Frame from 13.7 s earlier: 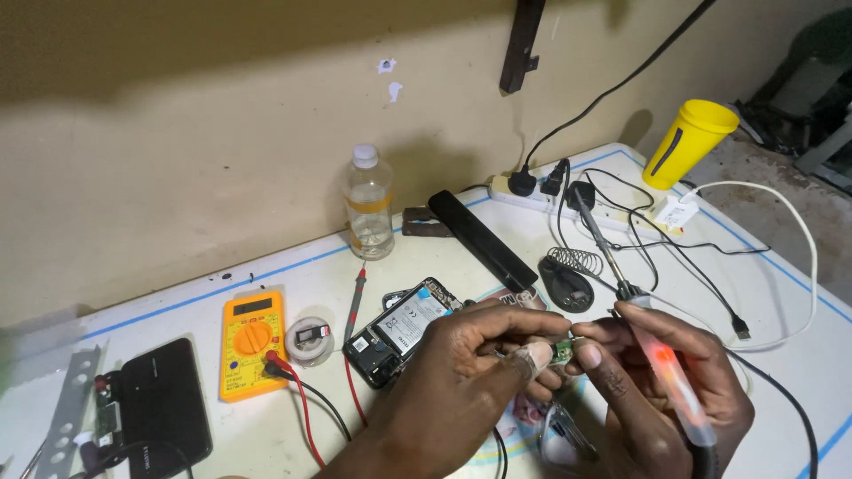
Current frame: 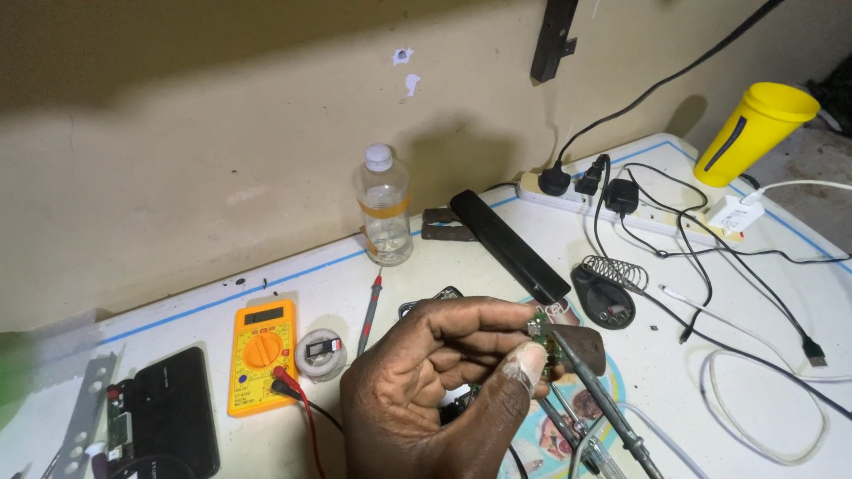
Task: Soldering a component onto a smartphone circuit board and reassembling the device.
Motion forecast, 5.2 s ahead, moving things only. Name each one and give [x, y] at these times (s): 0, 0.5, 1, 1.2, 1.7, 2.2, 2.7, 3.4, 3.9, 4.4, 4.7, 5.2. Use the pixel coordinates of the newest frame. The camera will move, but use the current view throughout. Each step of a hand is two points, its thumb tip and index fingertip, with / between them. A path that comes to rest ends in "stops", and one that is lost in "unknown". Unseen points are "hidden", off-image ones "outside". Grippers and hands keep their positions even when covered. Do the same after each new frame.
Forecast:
soldering iron with translucent handle: hidden hidden hidden [747, 337] [664, 329] stops
small green circuit board: [543, 338] [541, 334] [530, 334] [508, 326] [530, 360] [470, 370] [499, 346] [548, 325] [484, 350] [415, 293] [428, 301] [478, 353]
opened smartphone with exposed battery: [429, 305] [429, 305] hidden hidden hidden hidden [434, 332] [431, 336] [429, 341] stops
left hand: [534, 354]/[529, 318] [536, 352]/[531, 317] [509, 347]/[513, 310] [484, 346]/[503, 299] [508, 350]/[515, 296] [467, 346]/[475, 311] [449, 360]/[425, 308] [443, 337]/[431, 304] [489, 375]/[490, 358] [406, 313]/[420, 294] [416, 310]/[428, 292] [470, 369]/[479, 354]

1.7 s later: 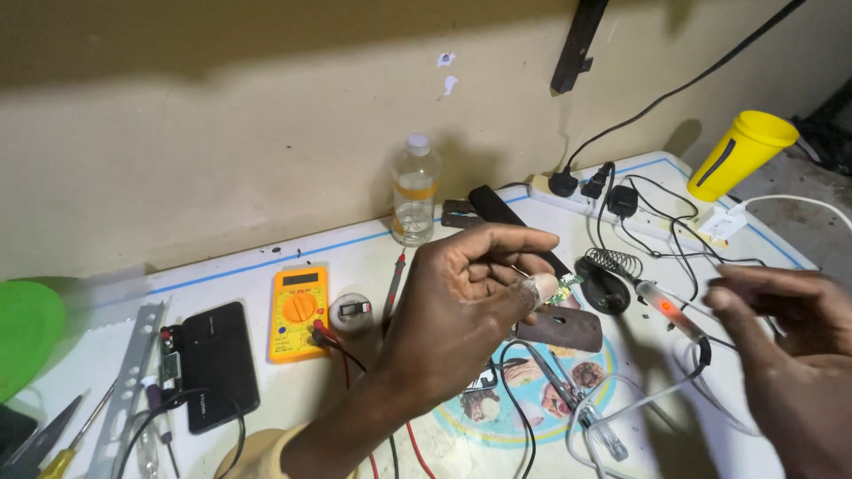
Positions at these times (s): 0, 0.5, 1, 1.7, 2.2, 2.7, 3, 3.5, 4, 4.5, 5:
small green circuit board: [563, 287] [505, 308] [523, 301] [563, 289] [509, 305] [458, 250] [470, 255] [506, 305] [517, 303] [522, 304] [527, 307]
left hand: [547, 278]/[552, 241] [504, 289]/[510, 265] [469, 325]/[449, 279] [467, 301]/[457, 274] [514, 323]/[515, 311] [450, 265]/[461, 252] [460, 262]/[470, 249] [503, 310]/[509, 303] [513, 302]/[511, 309] [514, 307]/[513, 316] [524, 308]/[521, 318]
right hand: [714, 288]/[729, 272] [514, 324]/[512, 308] [530, 323]/[527, 282] [555, 305]/[561, 267] [515, 310]/[524, 307] [441, 361]/[449, 357] [447, 346]/[452, 349] [531, 312]/[526, 317] [542, 310]/[535, 313] [537, 320]/[535, 316] [549, 315]/[542, 303]

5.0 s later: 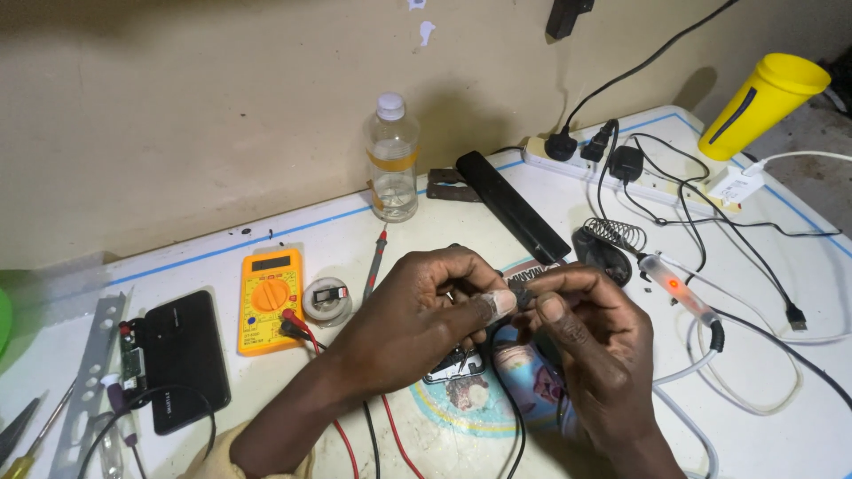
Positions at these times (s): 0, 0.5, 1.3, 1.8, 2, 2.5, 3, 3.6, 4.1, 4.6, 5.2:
small green circuit board: [515, 297] [516, 301] [507, 312] [507, 310] [492, 297] [493, 298] [494, 298] [515, 300] hidden hidden [529, 296]
left hand: [511, 300]/[508, 310] [510, 304]/[507, 319] [516, 322]/[522, 323] [515, 321]/[526, 321] [507, 305]/[514, 306] [509, 305]/[517, 306] [508, 308]/[513, 312] [520, 301]/[526, 296] [497, 293]/[520, 287] [502, 294]/[515, 289] [503, 297]/[521, 291]
right hand: [541, 306]/[534, 290] [544, 302]/[540, 300] [545, 314]/[541, 307] [545, 309]/[542, 297] [552, 310]/[551, 299] [544, 304]/[538, 304] [557, 298]/[547, 311] [536, 314]/[550, 291] [552, 304]/[561, 293] [553, 305]/[561, 293] [544, 304]/[551, 294]

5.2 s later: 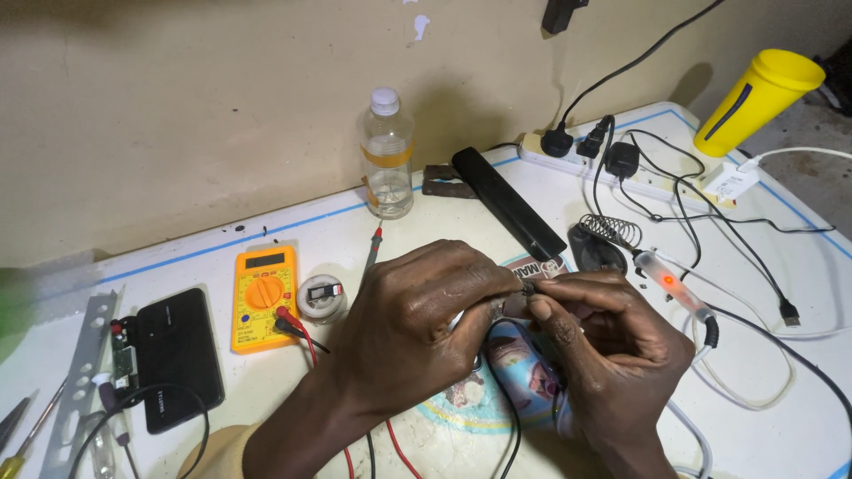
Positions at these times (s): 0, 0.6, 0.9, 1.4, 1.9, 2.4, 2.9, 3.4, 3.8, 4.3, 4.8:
small green circuit board: [523, 289] [525, 291] [518, 292] [524, 289] [526, 295] [522, 291] [522, 293] [527, 299] [534, 302] [543, 305] [537, 288]
left hand: [497, 290]/[515, 284] [506, 293]/[524, 285] [509, 298]/[524, 286] [513, 295]/[520, 287] [508, 301]/[525, 290] [513, 303]/[519, 287] [518, 305]/[530, 282] [518, 298]/[517, 293] [508, 313]/[535, 303] [524, 308]/[541, 294] [527, 291]/[539, 274]
right hand: [538, 298]/[546, 287] [531, 300]/[548, 280] [532, 300]/[546, 278] [533, 295]/[546, 284] [541, 294]/[553, 286] [538, 299]/[548, 288] [537, 298]/[551, 282] [544, 304]/[544, 286] [553, 299]/[548, 302] [550, 296]/[539, 310] [545, 304]/[552, 289]

